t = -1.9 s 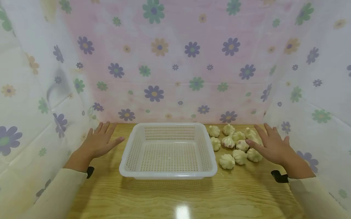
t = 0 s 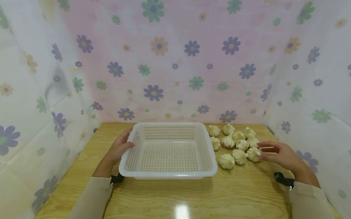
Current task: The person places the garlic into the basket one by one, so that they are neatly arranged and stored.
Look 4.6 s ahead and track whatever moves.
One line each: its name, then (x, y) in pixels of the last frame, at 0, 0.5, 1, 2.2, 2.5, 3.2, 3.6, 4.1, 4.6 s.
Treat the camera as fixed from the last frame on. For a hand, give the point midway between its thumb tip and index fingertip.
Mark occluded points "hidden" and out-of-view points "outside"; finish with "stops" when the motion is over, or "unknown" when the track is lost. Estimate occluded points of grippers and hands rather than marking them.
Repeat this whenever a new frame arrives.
white garlic bulb: (253, 155) (253, 155) (252, 155) (254, 148) (249, 145) (231, 130) (215, 125) (194, 123) (179, 125)
right hand: (263, 150) (261, 153) (259, 154) (261, 148) (256, 145) (236, 131) (220, 124) (198, 123) (182, 125)

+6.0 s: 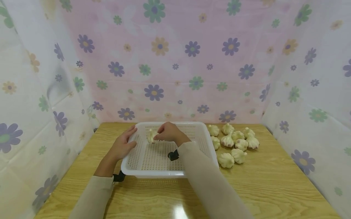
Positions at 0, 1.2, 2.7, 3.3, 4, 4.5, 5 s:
right hand: (158, 137) (155, 141) (158, 131) (175, 131) (193, 139) (213, 141) (230, 141)

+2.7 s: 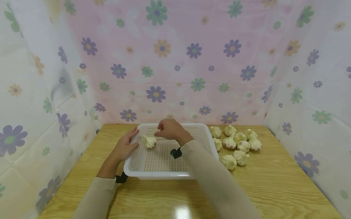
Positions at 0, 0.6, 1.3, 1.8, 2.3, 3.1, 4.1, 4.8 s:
right hand: (160, 133) (177, 132) (195, 140) (215, 142) (233, 142) (250, 149) (246, 155) (244, 157)

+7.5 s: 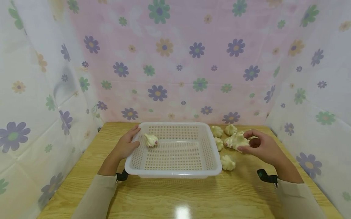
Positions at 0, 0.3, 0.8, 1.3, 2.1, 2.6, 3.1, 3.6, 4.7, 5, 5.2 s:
white garlic bulb: (240, 141) (233, 136) (214, 128) (199, 125) (179, 126) (172, 129) (170, 134) (165, 138) (162, 140) (162, 143) (162, 143)
right hand: (245, 144) (238, 138) (217, 129) (202, 126) (182, 127) (174, 129) (173, 133) (169, 139) (168, 139) stops

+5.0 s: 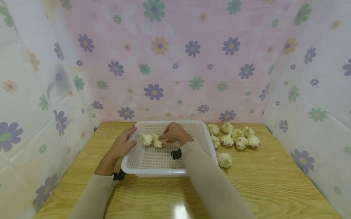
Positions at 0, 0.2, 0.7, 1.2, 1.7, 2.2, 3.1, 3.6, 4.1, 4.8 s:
right hand: (164, 139) (164, 140) (165, 138) (167, 135) (170, 128) (184, 123) (222, 136) (233, 150) (231, 156) (230, 156)

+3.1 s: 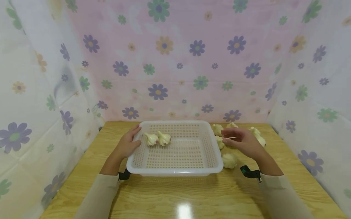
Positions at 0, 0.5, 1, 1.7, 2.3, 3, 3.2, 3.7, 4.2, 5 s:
white garlic bulb: (229, 161) (229, 161) (229, 161) (228, 157) (227, 156) (232, 149) (233, 146) (232, 142) (231, 137) (206, 123)
right hand: (227, 137) (238, 151) (236, 157) (235, 157) (236, 160) (238, 148) (239, 144) (238, 142) (235, 137) (211, 124)

